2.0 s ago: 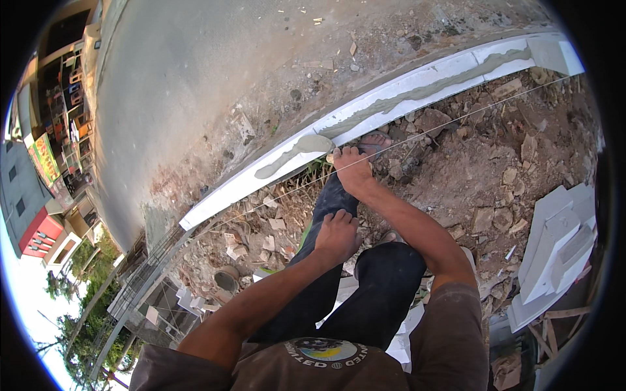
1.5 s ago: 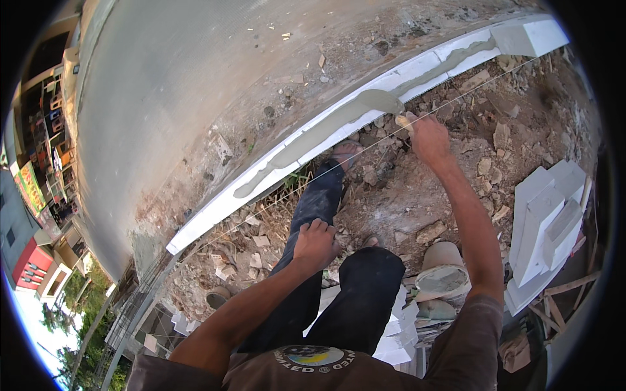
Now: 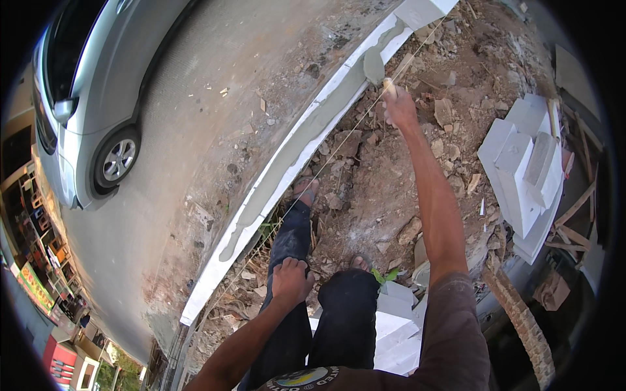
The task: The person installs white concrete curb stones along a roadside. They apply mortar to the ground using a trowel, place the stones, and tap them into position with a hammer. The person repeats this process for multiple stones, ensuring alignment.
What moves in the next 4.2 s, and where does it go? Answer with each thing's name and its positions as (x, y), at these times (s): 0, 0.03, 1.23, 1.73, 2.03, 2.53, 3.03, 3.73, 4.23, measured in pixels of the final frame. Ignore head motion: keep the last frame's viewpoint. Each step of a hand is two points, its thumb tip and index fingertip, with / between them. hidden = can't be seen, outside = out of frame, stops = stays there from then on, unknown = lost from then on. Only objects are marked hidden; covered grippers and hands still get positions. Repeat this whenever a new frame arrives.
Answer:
trowel with wooden handle: (379, 75) (386, 68) (259, 238) (238, 250) (262, 222) (382, 168) (450, 296) (420, 274) (417, 273)
left hand: (311, 275)/(304, 268) (312, 275)/(304, 268) (320, 277)/(313, 272) (323, 276)/(316, 263) (321, 276)/(314, 267) (311, 267)/(303, 258) (300, 259)/(293, 250) (328, 263)/(322, 253) (337, 227)/(331, 216)
right hand: (384, 91)/(385, 93) (389, 82)/(390, 86) (279, 243)/(267, 232) (256, 256)/(248, 249) (284, 227)/(271, 217) (401, 200)/(403, 178) (443, 319)/(448, 312) (411, 289)/(420, 284) (404, 287)/(410, 285)

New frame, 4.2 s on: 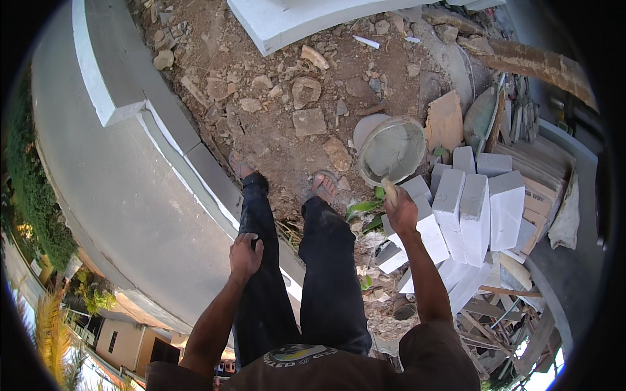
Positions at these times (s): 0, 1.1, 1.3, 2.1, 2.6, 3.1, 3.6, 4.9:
trowel with wooden handle: (386, 176) (217, 113) (178, 112) (138, 102) (125, 92) (141, 56) (113, 121) (142, 104)
left hand: (261, 246)/(256, 242) (261, 236)/(256, 232) (258, 230)/(254, 226) (220, 219)/(216, 215) (211, 233)/(209, 228) (215, 226)/(211, 222) (222, 227)/(218, 222) (217, 236)/(216, 232)
right hand: (385, 202)/(394, 191) (251, 129)/(259, 114) (204, 113)/(210, 99) (147, 86)/(153, 77) (119, 77)/(131, 65) (147, 39)/(158, 27) (112, 94)/(111, 100) (163, 92)/(171, 83)

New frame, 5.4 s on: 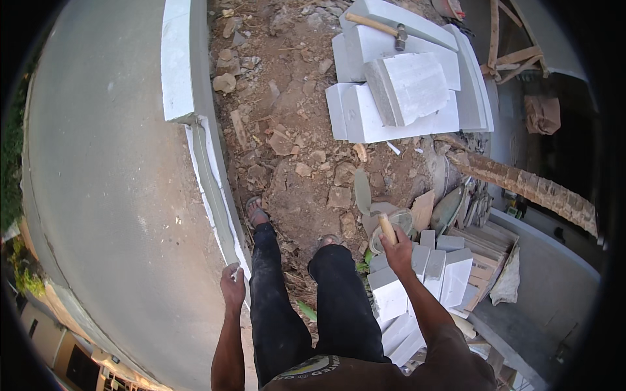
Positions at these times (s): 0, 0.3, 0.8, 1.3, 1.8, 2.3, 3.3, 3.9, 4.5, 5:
trowel with wooden handle: (372, 207) (411, 258) (386, 245) (389, 238) (389, 243) (389, 243) (389, 243) (389, 243) (389, 243) hidden
white concrete block: (434, 272) (434, 272) (434, 272) (434, 272) (434, 272) (432, 287) (420, 301) (401, 286) (393, 280) (379, 259)
left hand: (240, 270)/(236, 265) (234, 269)/(231, 265) (227, 261)/(227, 258) (252, 247)/(247, 249) (365, 256)/(363, 251) (437, 255)/(436, 244) (421, 283)/(414, 274) (421, 264)/(405, 253) (427, 261)/(409, 240) (377, 269)/(336, 235)
right hand: (380, 235)/(387, 225) (409, 278)/(417, 268) (382, 255)/(386, 249) (385, 248)/(394, 247) (366, 306)/(363, 305) (413, 293)/(412, 294) (420, 315)/(405, 315) (425, 313)/(416, 321) (421, 316)/(415, 315) (449, 270)/(444, 262)

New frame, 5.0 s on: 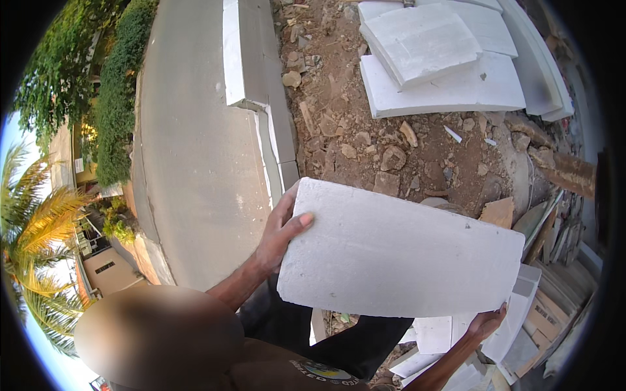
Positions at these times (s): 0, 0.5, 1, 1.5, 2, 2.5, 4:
white concrete block: (399, 252) (251, 192) (260, 189) (267, 178) (272, 176) (281, 168) (263, 158)
left hand: (313, 219)/(309, 188) (208, 267)/(225, 256) (264, 250)/(278, 239) (277, 238)/(291, 228) (284, 237)/(295, 229) (284, 234)/(295, 227) (269, 179)/(241, 172)
right hand: (503, 306)/(503, 294) (291, 104)/(299, 92) (254, 108)/(261, 97) (256, 108)/(263, 95) (251, 113)/(257, 99) (263, 128)/(273, 117) outside

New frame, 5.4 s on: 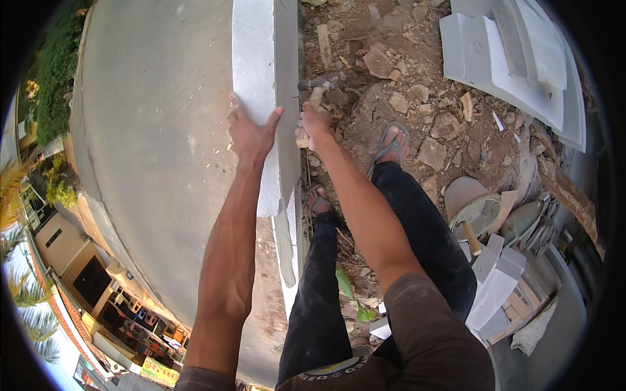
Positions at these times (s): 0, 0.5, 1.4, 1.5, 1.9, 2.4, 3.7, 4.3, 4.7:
white concrete block: (262, 103) (266, 100) (264, 100) (264, 101) (270, 96) (268, 98) (269, 123) (268, 129) (263, 125)
hammer with wooden handle: (312, 109) (310, 101) (282, 97) (268, 98) (265, 70) (249, 43) (320, 209) (287, 223) (322, 222)
left hand: (283, 111)/(229, 99) (286, 111)/(232, 98) (278, 148)/(236, 132) (278, 149)/(237, 134) (285, 149)/(243, 131) (283, 149)/(242, 125) (280, 145)/(239, 123) (279, 143)/(239, 122) (270, 195)/(246, 187)
right hand: (302, 104)/(302, 111) (300, 98)/(299, 105) (300, 117)/(311, 97) (293, 115)/(303, 94) (294, 85)/(303, 77) (281, 64)/(292, 56) (338, 220)/(338, 214) (303, 226)/(303, 223) (318, 227)/(318, 233)

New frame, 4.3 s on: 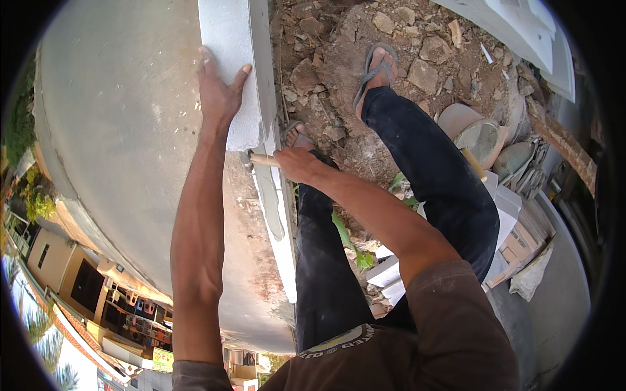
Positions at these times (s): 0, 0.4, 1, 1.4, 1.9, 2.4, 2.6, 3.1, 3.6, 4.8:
white concrete block: (235, 54) (228, 54) (226, 53) (231, 43) (231, 46) (235, 46) (235, 42) (230, 26) (233, 26) (233, 57)
hammer with wooden handle: (267, 160) (307, 154) (290, 122) (291, 86) (292, 58) (260, 65) (262, 68) outside outside (283, 195)
left hand: (249, 66)/(201, 53) (243, 129)/(214, 128) (241, 129)/(230, 127) (243, 131)/(232, 127) (244, 129)/(228, 124) (246, 127)/(230, 120) (249, 129)/(231, 119) (244, 66)/(209, 50) stops
right hand: (285, 165)/(284, 162) (302, 164)/(303, 171) (283, 119)/(277, 132) (287, 86)/(277, 98) (289, 92)/(297, 86) (285, 85)/(294, 77) (284, 89)/(297, 79) (233, 1)/outside outside (306, 192)/(302, 185)

